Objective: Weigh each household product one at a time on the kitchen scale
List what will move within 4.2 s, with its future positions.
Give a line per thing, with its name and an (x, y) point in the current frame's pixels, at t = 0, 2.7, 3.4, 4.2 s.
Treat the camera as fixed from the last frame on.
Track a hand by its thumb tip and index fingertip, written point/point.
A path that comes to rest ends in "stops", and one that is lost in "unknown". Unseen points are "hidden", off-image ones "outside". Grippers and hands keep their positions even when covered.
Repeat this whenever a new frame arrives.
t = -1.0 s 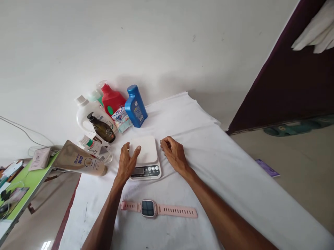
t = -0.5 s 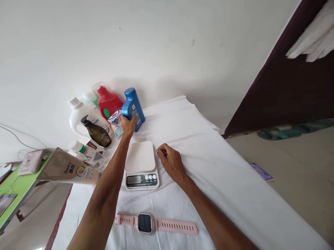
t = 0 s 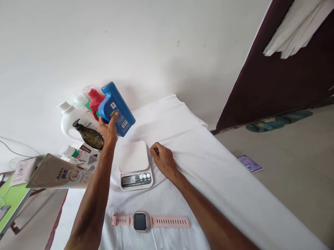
blue plastic bottle: (116, 111) (128, 141) (109, 161) (85, 193)
right hand: (151, 149)/(152, 154) (149, 152)/(149, 155) (148, 153)/(149, 156) (148, 155)/(149, 157)

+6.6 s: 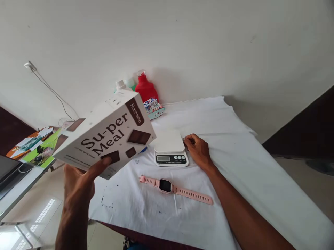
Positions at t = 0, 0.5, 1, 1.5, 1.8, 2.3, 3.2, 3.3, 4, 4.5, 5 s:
white Super Meal box: (107, 135) (168, 125) (169, 126) (171, 128) (171, 128) (171, 128) (171, 128) (171, 128) (183, 119) (197, 93) (197, 94)
left hand: (105, 156)/(95, 143) (168, 139)/(153, 132) unknown

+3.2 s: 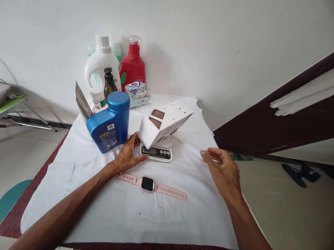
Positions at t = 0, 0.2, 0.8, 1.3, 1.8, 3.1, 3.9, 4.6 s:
white Super Meal box: (164, 123) (164, 123) (181, 115) (187, 88) (185, 90) stops
small blue and white soap box: (135, 89) (135, 89) (135, 89) (135, 89) (135, 89) (155, 130) stops
left hand: (149, 156)/(140, 131) (149, 155)/(139, 132) (143, 145)/(139, 132) (143, 147)/(139, 133) (143, 148)/(139, 132) stops
right hand: (201, 151)/(206, 149) (181, 136)/(192, 124) (188, 124)/(188, 110) (188, 94)/(197, 87) (184, 93)/(198, 87) (144, 136)/(162, 122) (176, 137)/(181, 134) (176, 138)/(179, 136)

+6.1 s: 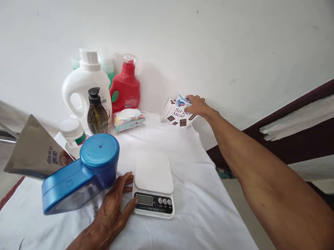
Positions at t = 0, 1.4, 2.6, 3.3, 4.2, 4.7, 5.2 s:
pack of wet wipes: (128, 119) (149, 132) (156, 168) (156, 168) (161, 141) (156, 124) (153, 117)
right hand: (183, 111)/(183, 99) (149, 137)/(151, 125) (177, 184)/(175, 181) (181, 181)/(178, 179) (158, 146)/(168, 135) (153, 139)/(164, 122) (143, 125)/(156, 113)

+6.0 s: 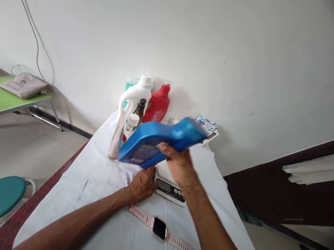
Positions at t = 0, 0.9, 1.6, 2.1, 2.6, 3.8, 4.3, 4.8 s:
blue plastic bottle: (148, 150) (196, 156) (187, 151) (187, 151) (196, 152) (217, 136) (212, 136) (216, 137)

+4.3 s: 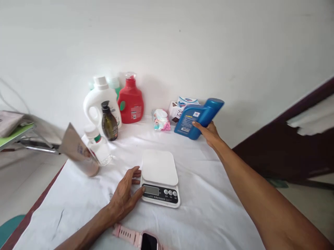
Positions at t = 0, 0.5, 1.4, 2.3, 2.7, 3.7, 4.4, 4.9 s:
beige conditioner tube: (79, 151) (79, 151) (51, 166) (164, 138) (166, 145) (166, 145) (166, 145) (183, 131)
left hand: (143, 186)/(141, 168) (144, 195)/(142, 170) (87, 173)/(82, 168) (178, 163)/(164, 152) (135, 161)/(132, 158) (137, 169)/(135, 166) (135, 171)/(135, 168) (135, 172)/(136, 169)
right hand: (192, 121)/(199, 118) (186, 144)/(200, 144) (182, 176)/(183, 172) (190, 173)/(187, 173) (189, 174)/(186, 174) (185, 173)/(181, 174) (166, 173)/(183, 153) (159, 140)/(171, 135)

